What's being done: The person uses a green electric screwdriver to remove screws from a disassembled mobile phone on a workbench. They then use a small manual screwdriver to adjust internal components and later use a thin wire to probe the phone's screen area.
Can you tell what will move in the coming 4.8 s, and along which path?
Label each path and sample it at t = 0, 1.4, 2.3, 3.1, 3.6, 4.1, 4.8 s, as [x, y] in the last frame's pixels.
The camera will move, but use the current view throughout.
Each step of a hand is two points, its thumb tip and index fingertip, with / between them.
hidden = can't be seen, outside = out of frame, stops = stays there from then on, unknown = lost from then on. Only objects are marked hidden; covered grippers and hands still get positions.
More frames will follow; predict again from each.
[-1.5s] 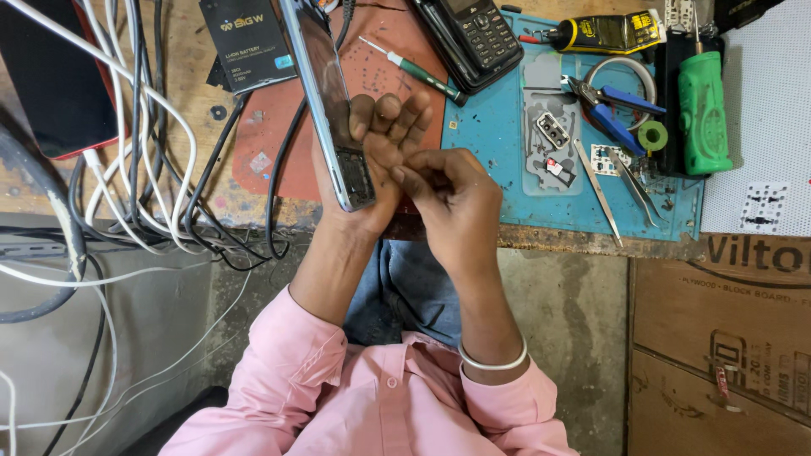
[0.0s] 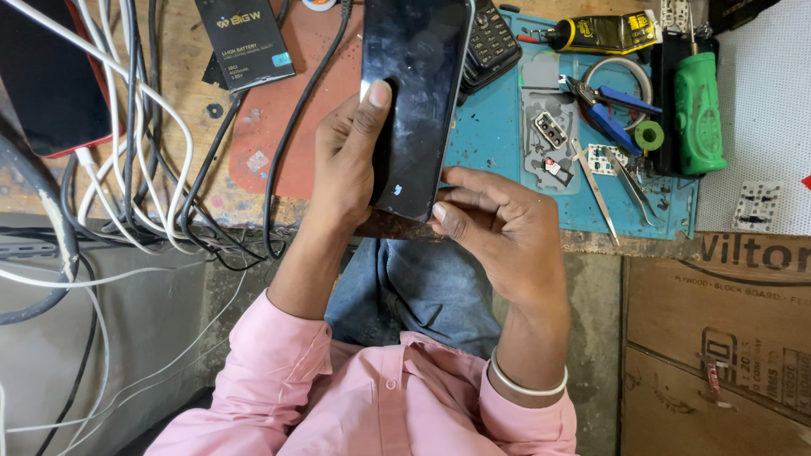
light blue smartphone with back cover removed: [413, 104] [466, 141] [365, 99] [399, 111] [412, 119] [419, 129] [392, 117]
left hand: [375, 90]/[409, 105] [438, 137]/[428, 153] [375, 90]/[339, 28] [416, 101]/[362, 10] [429, 108]/[382, 24] [448, 151]/[397, 30] [405, 125]/[376, 29]
right hand: [442, 212]/[450, 175] [549, 139]/[551, 92] [427, 219]/[432, 181] [429, 196]/[439, 140] [438, 122]/[472, 37] [455, 101]/[471, 23] [430, 130]/[438, 69]

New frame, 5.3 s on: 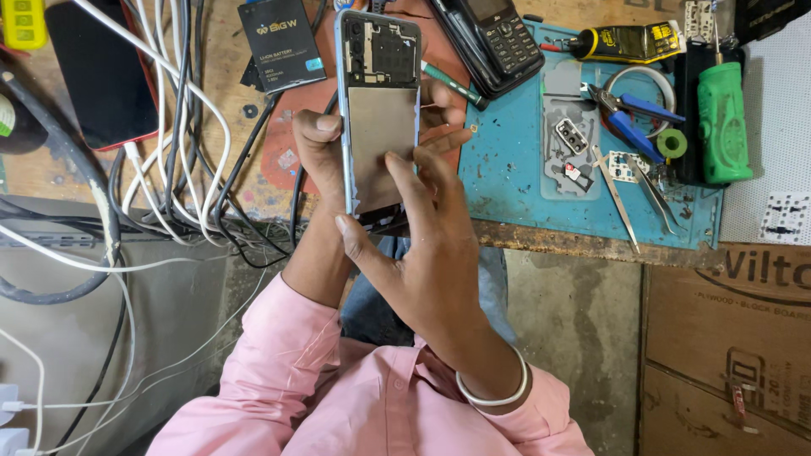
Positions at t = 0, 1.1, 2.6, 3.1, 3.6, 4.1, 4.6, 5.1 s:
light blue smartphone with back cover removed: [380, 120] [411, 99] [399, 106] [401, 109] [396, 111] [396, 104] [406, 108] [418, 117]
left hand: [326, 121]/[422, 83] [427, 140]/[376, 45] [406, 134]/[380, 50] [407, 136]/[383, 51] [398, 135]/[380, 65] [371, 116]/[427, 99] [387, 120]/[433, 91] [411, 153]/[402, 60]
right hand: [345, 221]/[393, 154] [428, 194]/[431, 146] unknown

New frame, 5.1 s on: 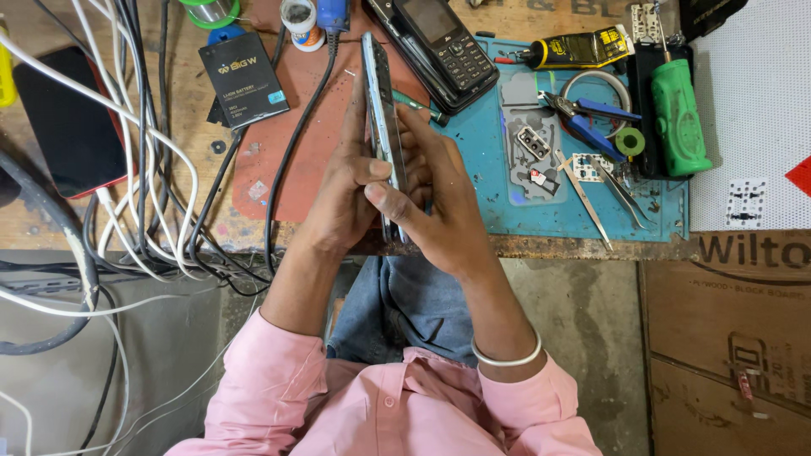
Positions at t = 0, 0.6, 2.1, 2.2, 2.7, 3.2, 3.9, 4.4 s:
light blue smartphone with back cover removed: [384, 137] [394, 155] [384, 169] [385, 168] [381, 171] [377, 167] [396, 184] [398, 188]
left hand: [380, 172]/[366, 83] [365, 135]/[396, 103] [332, 154]/[388, 109] [330, 153]/[385, 111] [314, 120]/[400, 106] [311, 126]/[362, 105] [331, 142]/[393, 135] [337, 143]/[404, 138]
right hand: [379, 193]/[406, 115] [370, 203]/[412, 97] [390, 179]/[448, 118] [390, 179]/[437, 124] [398, 177]/[445, 124] [396, 171]/[437, 117] [411, 153]/[453, 97] [409, 154]/[444, 113]

